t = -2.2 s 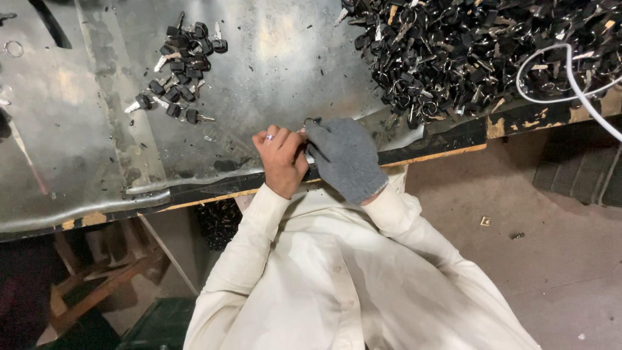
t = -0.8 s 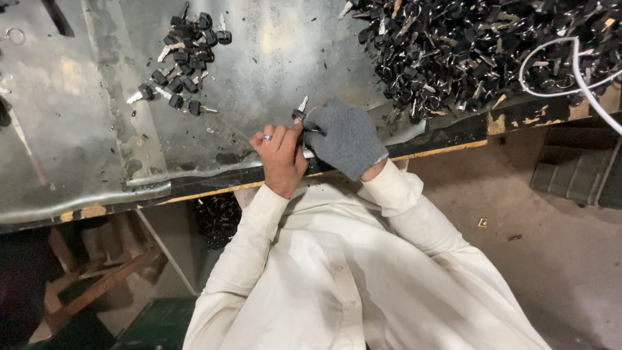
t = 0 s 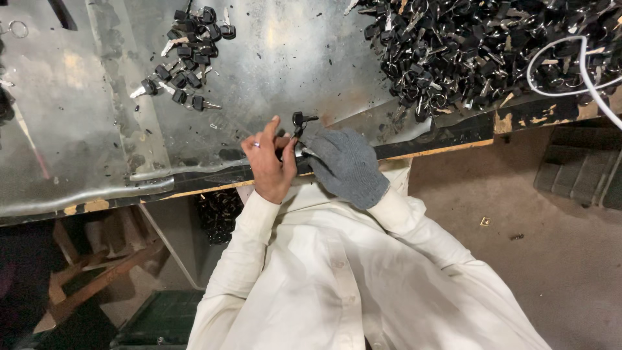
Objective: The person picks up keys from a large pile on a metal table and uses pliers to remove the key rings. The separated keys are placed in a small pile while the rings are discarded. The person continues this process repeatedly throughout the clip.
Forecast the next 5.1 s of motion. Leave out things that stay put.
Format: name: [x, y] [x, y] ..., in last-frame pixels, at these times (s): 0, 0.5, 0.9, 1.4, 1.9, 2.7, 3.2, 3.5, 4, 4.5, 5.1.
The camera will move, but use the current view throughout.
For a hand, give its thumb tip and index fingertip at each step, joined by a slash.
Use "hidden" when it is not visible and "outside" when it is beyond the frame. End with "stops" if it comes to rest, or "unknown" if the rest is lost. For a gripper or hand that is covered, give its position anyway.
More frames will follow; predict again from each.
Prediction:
tape-wrapped metal hand tool: [308, 152] [354, 143] [362, 145] [370, 133] [372, 129] [429, 119] [431, 117] [413, 144] [425, 108] [428, 112] [383, 103]
black-headed keys on a ring: [298, 124] [305, 136] [333, 150] hidden hidden hidden hidden hidden hidden hidden hidden
large heap of black-headed keys: [484, 45] [484, 45] [484, 45] [484, 45] [530, 5] [504, 15] [501, 23] [510, 34] [529, 18] [514, 14] [521, 14]
left hand: [292, 141]/[275, 118] [299, 146]/[303, 136] [311, 160]/[321, 157] [340, 36]/[358, 5] [402, 5]/outside [462, 37]/outside outside outside [394, 109]/[392, 15] [411, 111]/[414, 44] [358, 19]/outside
right hand: [313, 162]/[307, 138] [342, 155]/[343, 107] [341, 151]/[351, 129] [353, 141]/[369, 116] [358, 137]/[372, 110] [413, 114]/[440, 98] [411, 116]/[442, 97] [392, 151]/[415, 128] [408, 112]/[432, 91] [403, 110]/[429, 93] [359, 113]/[383, 80]

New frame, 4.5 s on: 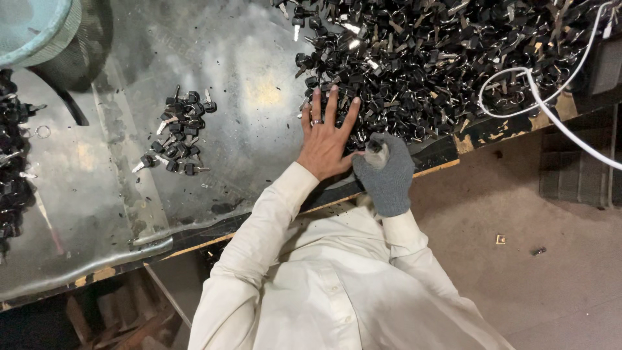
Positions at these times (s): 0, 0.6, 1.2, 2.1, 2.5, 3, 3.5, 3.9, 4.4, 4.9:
tape-wrapped metal hand tool: [376, 152] [334, 150] [333, 156] [311, 177] [303, 174] [299, 175] [294, 176] [297, 179] [310, 174] [312, 174]
black-headed keys on a ring: hidden hidden [303, 127] [294, 150] [297, 155] [294, 148] [292, 150] [284, 152] [289, 161] [276, 145]
large heap of black-headed keys: [430, 63] [426, 65] [408, 81] stops
left hand: [366, 152]/[354, 100] [301, 90]/[301, 67] [291, 139]/[295, 127] [289, 167]/[286, 161] [284, 173]/[289, 168] [283, 172]/[287, 162] [284, 170]/[271, 153] [272, 173]/[267, 159] [292, 195]/[283, 165] [281, 157]/[276, 147]
right hand: [355, 153]/[373, 136] [314, 162]/[331, 133] [315, 161]/[324, 136] [307, 180]/[310, 161] [298, 175]/[296, 160] [297, 174]/[294, 162] [294, 178]/[291, 161] [294, 183]/[293, 167] [303, 176]/[300, 166] [309, 179]/[307, 169]

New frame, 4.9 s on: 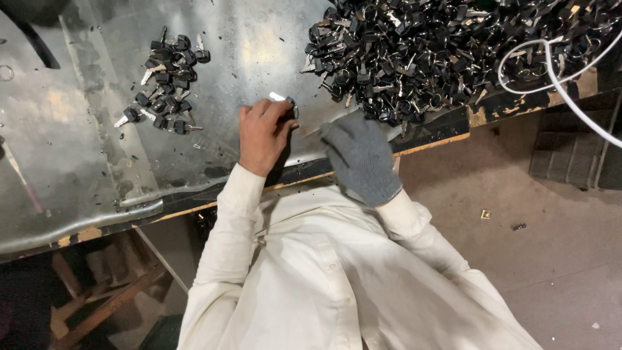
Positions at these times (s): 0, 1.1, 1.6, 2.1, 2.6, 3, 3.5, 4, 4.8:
tape-wrapped metal hand tool: [330, 144] [308, 146] [304, 155] [294, 156] [357, 128] [354, 137] [347, 113] [331, 144] [323, 140]
black-headed keys on a ring: [290, 107] [286, 121] [273, 111] [286, 127] [243, 109] [197, 89] stops
black-headed keys on a ring: hidden hidden hidden hidden hidden [313, 73] [331, 112] [319, 120] [313, 112]
left hand: [293, 122]/[289, 109] [284, 138]/[286, 135] [276, 132]/[274, 118] [284, 150]/[270, 129] [287, 89]/[288, 51] [304, 87]/[303, 63] [321, 132]/[326, 116] [307, 143]/[311, 134] [300, 135]/[304, 128]
right hand: [327, 149]/[326, 137] [301, 149]/[300, 132] [297, 157]/[292, 137] [292, 154]/[287, 137] [353, 131]/[357, 87] [334, 148]/[348, 101] [338, 124]/[356, 86] [327, 146]/[327, 125] [317, 142]/[314, 125]

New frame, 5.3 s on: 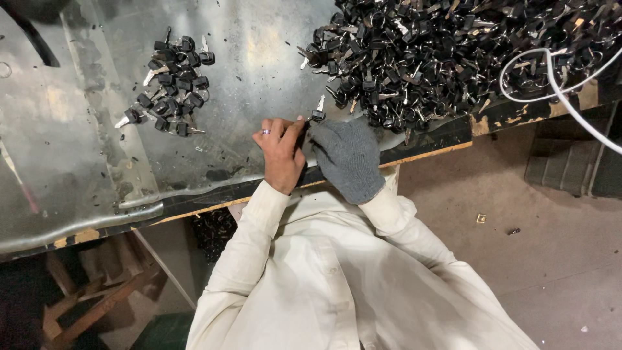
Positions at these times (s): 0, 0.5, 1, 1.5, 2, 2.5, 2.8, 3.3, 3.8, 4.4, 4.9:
tape-wrapped metal hand tool: [319, 145] [322, 134] [329, 145] [333, 136] [357, 145] [343, 132] [329, 153] [321, 145] [319, 155] [314, 150] [313, 158]
black-headed keys on a ring: [316, 118] [308, 119] [313, 124] [312, 122] [331, 140] [326, 131] [309, 123] stops
left hand: [293, 140]/[302, 121] [295, 139]/[300, 130] [299, 142]/[303, 132] [303, 136]/[303, 129] [314, 161]/[319, 146] [306, 152]/[313, 136] [302, 142]/[300, 136] [297, 146]/[301, 143] [292, 143]/[291, 128] [297, 146]/[274, 127] [297, 148]/[278, 131]
right hand: [316, 149]/[314, 130] [314, 142]/[315, 129] [323, 149]/[326, 127] [330, 145]/[327, 122] [337, 151]/[347, 114] [331, 140]/[344, 104] [323, 158]/[329, 132] [318, 150]/[318, 133] [316, 156]/[313, 137] [309, 153]/[305, 139] [308, 154]/[306, 139]

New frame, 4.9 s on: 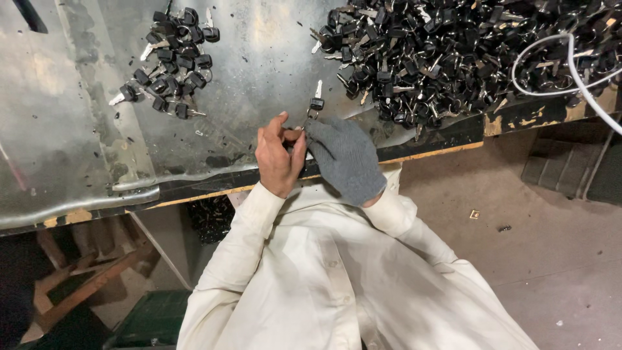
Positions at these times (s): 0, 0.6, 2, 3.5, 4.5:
tape-wrapped metal hand tool: [320, 145] [310, 147] [311, 136] [372, 140] [347, 128]
black-headed keys on a ring: [315, 108] [299, 116] [299, 115] [193, 107] [193, 107]
left hand: [302, 132]/[283, 113] [295, 137]/[282, 118] [292, 128]/[290, 127] [297, 88]/[297, 59] [317, 122]/[317, 101]
right hand: [315, 140]/[313, 123] [308, 151]/[305, 130] [308, 139]/[307, 120] [370, 150]/[373, 103] [340, 137]/[354, 102]

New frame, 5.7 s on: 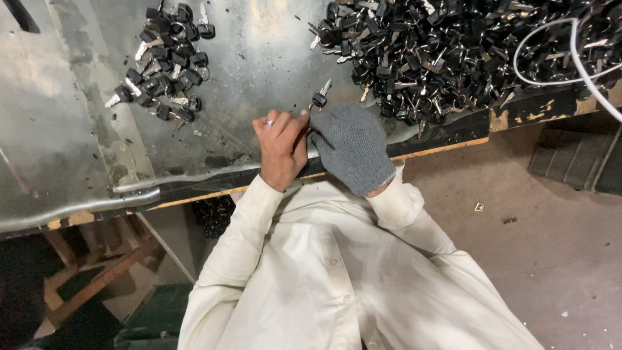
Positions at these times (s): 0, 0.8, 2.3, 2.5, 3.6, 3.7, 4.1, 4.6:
tape-wrapped metal hand tool: [322, 137] [322, 135] [352, 147] [346, 110] [326, 129] [319, 139] [322, 133] [328, 145]
black-headed keys on a ring: [317, 103] [314, 104] [334, 148] [321, 97] [315, 103] [317, 105] [309, 110] [316, 116]
left hand: [299, 131]/[305, 118] [295, 131]/[293, 113] [323, 161]/[331, 152] [309, 118]/[311, 102] [298, 121]/[301, 117] [295, 128]/[303, 117] [289, 135]/[298, 118] [293, 137]/[298, 120]
right hand: [316, 138]/[315, 124] [317, 137]/[313, 119] [329, 158]/[335, 127] [337, 121]/[350, 89] [321, 134]/[318, 111] [316, 137]/[316, 121] [318, 152]/[311, 126] [325, 151]/[319, 134]

